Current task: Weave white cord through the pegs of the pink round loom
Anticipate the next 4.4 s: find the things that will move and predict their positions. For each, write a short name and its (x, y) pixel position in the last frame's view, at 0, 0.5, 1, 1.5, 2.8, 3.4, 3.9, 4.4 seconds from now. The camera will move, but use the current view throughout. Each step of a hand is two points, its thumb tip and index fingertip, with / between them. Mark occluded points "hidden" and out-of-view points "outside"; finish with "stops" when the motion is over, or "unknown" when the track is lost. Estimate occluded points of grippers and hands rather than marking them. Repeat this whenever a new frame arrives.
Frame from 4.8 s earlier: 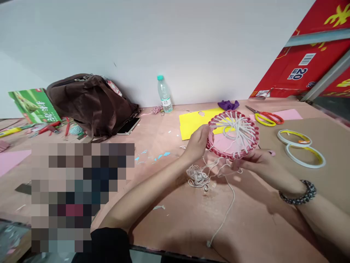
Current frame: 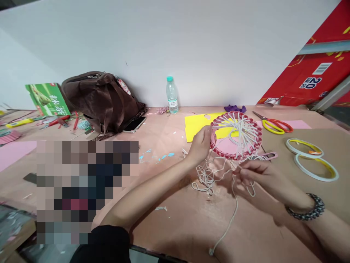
pink round loom: (236, 136) (236, 137) (233, 130) (233, 129) (230, 126) (220, 110) (232, 123) hidden
long white cord: (224, 174) (225, 176) (238, 171) (248, 167) (233, 173) (250, 163) (245, 169) (251, 165)
left hand: (211, 124)/(214, 137) (211, 127)/(214, 139) (207, 121)/(215, 127) (208, 120)/(216, 129) (206, 116)/(214, 126) (195, 105)/(207, 118) (207, 114)/(213, 128) unknown
right hand: (239, 169)/(235, 174) (242, 170)/(235, 159) unknown

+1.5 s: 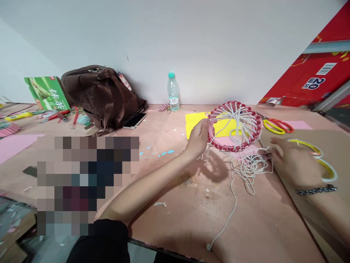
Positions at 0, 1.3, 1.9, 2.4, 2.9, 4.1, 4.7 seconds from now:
pink round loom: (234, 126) (231, 124) (222, 107) (233, 121) hidden (218, 99) (232, 118)
long white cord: (247, 166) (233, 171) (249, 161) (245, 167) (250, 164) (255, 162) (247, 168)
left hand: (209, 117)/(216, 126) (207, 113)/(215, 123) (197, 101)/(208, 115) (208, 111)/(213, 126) unknown
right hand: (268, 148)/(265, 141) (250, 160)/(250, 133) (303, 142)/(297, 136) (257, 153)/(253, 156) (273, 148)/(272, 130) (311, 137)/(308, 141) (263, 154)/(263, 163)

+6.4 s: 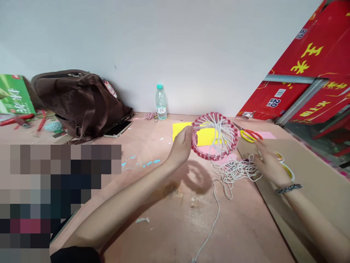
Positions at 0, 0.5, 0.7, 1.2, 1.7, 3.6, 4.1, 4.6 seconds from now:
pink round loom: (214, 137) (222, 146) (226, 149) (224, 147) (222, 144) (209, 141) (207, 139) (205, 135)
long white cord: (235, 171) (243, 173) (242, 175) (245, 171) (248, 169) (236, 174) (237, 172) (238, 170)
left hand: (192, 125)/(198, 136) (201, 131)/(201, 144) (204, 133)/(206, 145) (202, 132)/(203, 144) (199, 129)/(204, 139) (196, 131)/(197, 138) (197, 128)/(195, 134) (187, 116)/(189, 128)
right hand: (250, 156)/(250, 143) (226, 173)/(224, 179) (224, 174)/(223, 178) (223, 183)/(223, 174) (221, 177)/(221, 181) outside unknown

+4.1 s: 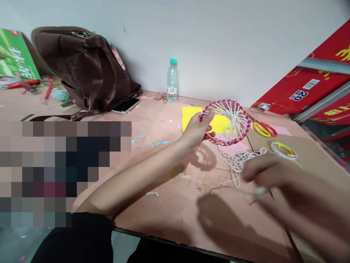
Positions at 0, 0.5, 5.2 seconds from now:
pink round loom: (226, 123) (230, 115) (232, 127)
long white cord: (252, 161) (256, 158) (259, 153)
left hand: (217, 109)/(212, 116) (212, 91)/(210, 106) unknown

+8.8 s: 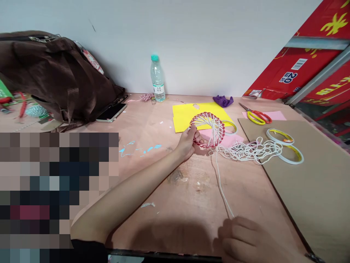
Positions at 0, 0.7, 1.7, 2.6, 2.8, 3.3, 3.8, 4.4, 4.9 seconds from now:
pink round loom: (207, 131) (204, 126) (209, 127) (219, 133) (219, 132) (234, 127) (232, 122) (229, 124) (228, 123)
long white cord: (245, 152) (238, 150) (212, 148) (226, 158) (228, 158) (227, 165) (216, 160) (207, 157) (206, 158)
left hand: (195, 123)/(195, 135) (191, 119)/(194, 128) (198, 117)/(198, 127) (219, 168)/(226, 167) (224, 191)/(222, 194) (225, 171)/(227, 176) (220, 166)/(219, 169) (211, 162)/(208, 162) (214, 164)/(210, 157)
right hand: outside/(216, 254) (254, 158)/(252, 142) (232, 132)/(223, 131) (233, 141)/(228, 136) (234, 140)/(230, 137) (244, 138)/(242, 135) (244, 133)/(241, 131) (241, 134)/(238, 131) (241, 133)/(238, 132)

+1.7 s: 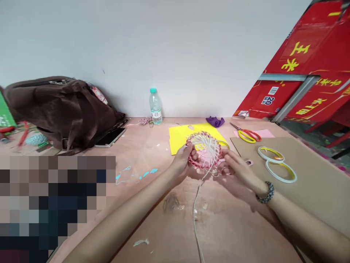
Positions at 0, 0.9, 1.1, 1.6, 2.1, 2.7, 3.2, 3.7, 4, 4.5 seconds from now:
pink round loom: (203, 150) (213, 156) (214, 155) (227, 149) (225, 144) (222, 146) stops
long white cord: (208, 172) (221, 182) (223, 182) (223, 190) (213, 185) (204, 181) (203, 182) (223, 186) (203, 178) (203, 192)
left hand: (192, 143)/(194, 151) (216, 194)/(223, 192) (223, 221)/(221, 224) (222, 197)/(224, 203) (217, 191)/(217, 194) (208, 187)/(205, 186) (211, 189)/(207, 181) (213, 212)/(216, 213) (210, 184)/(209, 182) (212, 196)/(211, 191)
right hand: (224, 155)/(217, 153) (226, 164)/(222, 159) (228, 163)/(224, 159) (237, 160)/(236, 157) (236, 155)/(234, 152) stops

